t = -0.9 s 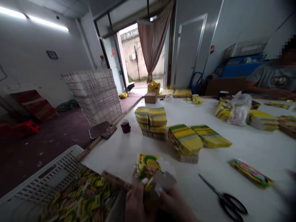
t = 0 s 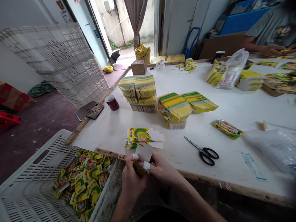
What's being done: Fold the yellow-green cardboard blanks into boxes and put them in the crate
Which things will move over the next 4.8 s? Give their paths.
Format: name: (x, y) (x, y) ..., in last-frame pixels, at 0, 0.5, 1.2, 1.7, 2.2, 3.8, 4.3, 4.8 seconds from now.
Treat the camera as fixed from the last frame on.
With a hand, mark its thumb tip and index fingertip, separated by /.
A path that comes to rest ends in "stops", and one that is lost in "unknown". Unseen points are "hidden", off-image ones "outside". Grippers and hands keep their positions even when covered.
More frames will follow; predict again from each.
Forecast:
yellow-green cardboard box: (142, 160) (142, 165) (137, 165) (135, 165) (137, 162) (114, 160) hidden hidden
yellow-green cardboard box: (141, 134) (141, 134) (141, 134) (141, 134) (141, 134) (141, 134) (138, 138) (119, 162)
left hand: (145, 168)/(137, 157) (145, 170)/(137, 155) (138, 170)/(131, 156) (141, 173)/(133, 157) (139, 169)/(132, 154) (107, 163)/(102, 162) (111, 163)/(107, 154) (104, 164)/(119, 155)
right hand: (140, 164)/(137, 156) (143, 160)/(136, 157) (141, 169)/(137, 147) (145, 170)/(140, 163) (143, 171)/(140, 146) (144, 147)/(141, 136) (147, 147)/(145, 134) (130, 174)/(129, 162)

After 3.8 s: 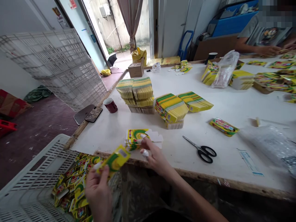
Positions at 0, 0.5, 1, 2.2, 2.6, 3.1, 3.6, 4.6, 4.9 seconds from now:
yellow-green cardboard box: (140, 135) (137, 139) (119, 163) (137, 160) (135, 161) (139, 162) stops
left hand: (107, 165)/(102, 165) (111, 166)/(107, 156) (104, 166)/(119, 157) (143, 166)/(128, 152) (143, 167)/(125, 153) (144, 168)/(133, 157) (142, 169)/(133, 156) (138, 168)/(131, 155) (140, 169)/(131, 156)
right hand: (144, 148)/(140, 137) (146, 148)/(144, 135) (131, 175)/(129, 163) (144, 156)/(146, 150) (144, 161)/(139, 161) (143, 165)/(135, 157) (146, 155)/(137, 154) (148, 161)/(140, 146) (144, 168)/(139, 160)

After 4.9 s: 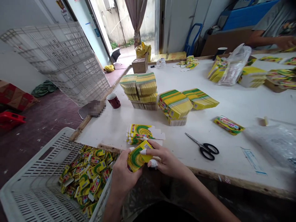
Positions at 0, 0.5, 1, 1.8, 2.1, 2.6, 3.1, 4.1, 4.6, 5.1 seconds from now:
yellow-green cardboard box: (140, 156) (141, 154) (139, 156) (137, 156) (137, 155) (140, 156) (147, 157) (139, 157) (140, 158) (142, 156)
left hand: (141, 162)/(133, 150) (140, 161)/(133, 149) (141, 164)/(135, 149) (139, 162)/(131, 148) (139, 162)/(130, 150) (130, 157)/(128, 156) (136, 159)/(133, 158) (144, 162)/(137, 150) (144, 163)/(137, 151) (143, 160)/(136, 149)
right hand: (145, 162)/(140, 154) (151, 148)/(146, 136) (148, 161)/(144, 158) (143, 160)/(139, 142) (141, 155)/(139, 137) (145, 158)/(142, 139) (150, 155)/(147, 140) (143, 158)/(138, 148) (143, 161)/(143, 159) (144, 153)/(141, 140)

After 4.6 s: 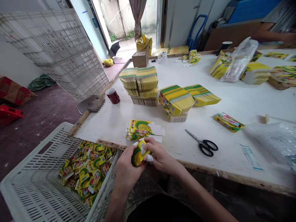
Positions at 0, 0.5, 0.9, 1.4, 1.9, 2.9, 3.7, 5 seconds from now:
yellow-green cardboard box: (140, 153) (142, 151) (121, 150) hidden hidden hidden hidden hidden
yellow-green cardboard box: (142, 127) (142, 127) (142, 127) (138, 129) (122, 150) (140, 153) (142, 152) (143, 152)
left hand: (144, 158)/(137, 146) (143, 155)/(136, 144) (126, 153)/(114, 145) (125, 153)/(118, 142) (110, 157)/(123, 142) (145, 160)/(132, 144) (144, 160)/(134, 146) (142, 156)/(136, 146)
right hand: (143, 157)/(143, 155) (144, 149)/(141, 136) (140, 145)/(140, 131) (150, 139)/(147, 126) (134, 162)/(133, 150) (147, 149)/(143, 142) (147, 151)/(139, 144) (144, 152)/(139, 143)

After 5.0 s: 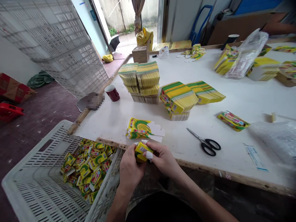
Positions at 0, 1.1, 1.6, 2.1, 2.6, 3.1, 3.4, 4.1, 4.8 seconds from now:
yellow-green cardboard box: (143, 152) (144, 154) (148, 149) (147, 151) (146, 152) (139, 152) (142, 152) (149, 157) (145, 159)
left hand: (142, 156)/(136, 145) (143, 160)/(135, 144) (141, 153)/(137, 144) (139, 154)/(138, 146) (140, 155)/(136, 146) (144, 156)/(131, 143) (145, 159)/(134, 143) (149, 163)/(142, 146) (150, 163)/(140, 150)
right hand: (144, 152)/(139, 143) (150, 152)/(144, 145) (150, 148)/(152, 147) (152, 150)/(154, 149) (154, 150)/(154, 151) (146, 161)/(148, 161) (148, 152)/(152, 148) (144, 156)/(147, 151) (149, 148)/(142, 151)

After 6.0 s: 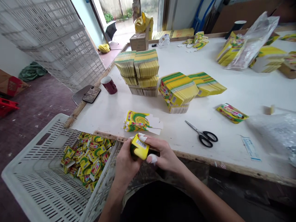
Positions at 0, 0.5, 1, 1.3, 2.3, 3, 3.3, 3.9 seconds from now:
yellow-green cardboard box: (140, 147) (140, 145) (143, 149) (144, 150) (143, 152) (108, 143) hidden hidden
yellow-green cardboard box: (140, 120) (140, 120) (140, 120) (140, 120) (140, 120) (140, 120) (137, 120) (124, 142)
left hand: (140, 153)/(133, 139) (139, 151)/(134, 138) (143, 155)/(139, 139) (145, 159)/(141, 139) (145, 162)/(142, 143) (116, 147)/(106, 136) (109, 145)/(99, 138) (110, 146)/(124, 134)
right hand: (144, 154)/(139, 140) (146, 142)/(141, 140) (146, 138)/(140, 141) (145, 156)/(140, 140) (146, 161)/(142, 147) (143, 135)/(145, 121) (151, 127)/(146, 117) (133, 153)/(133, 142)

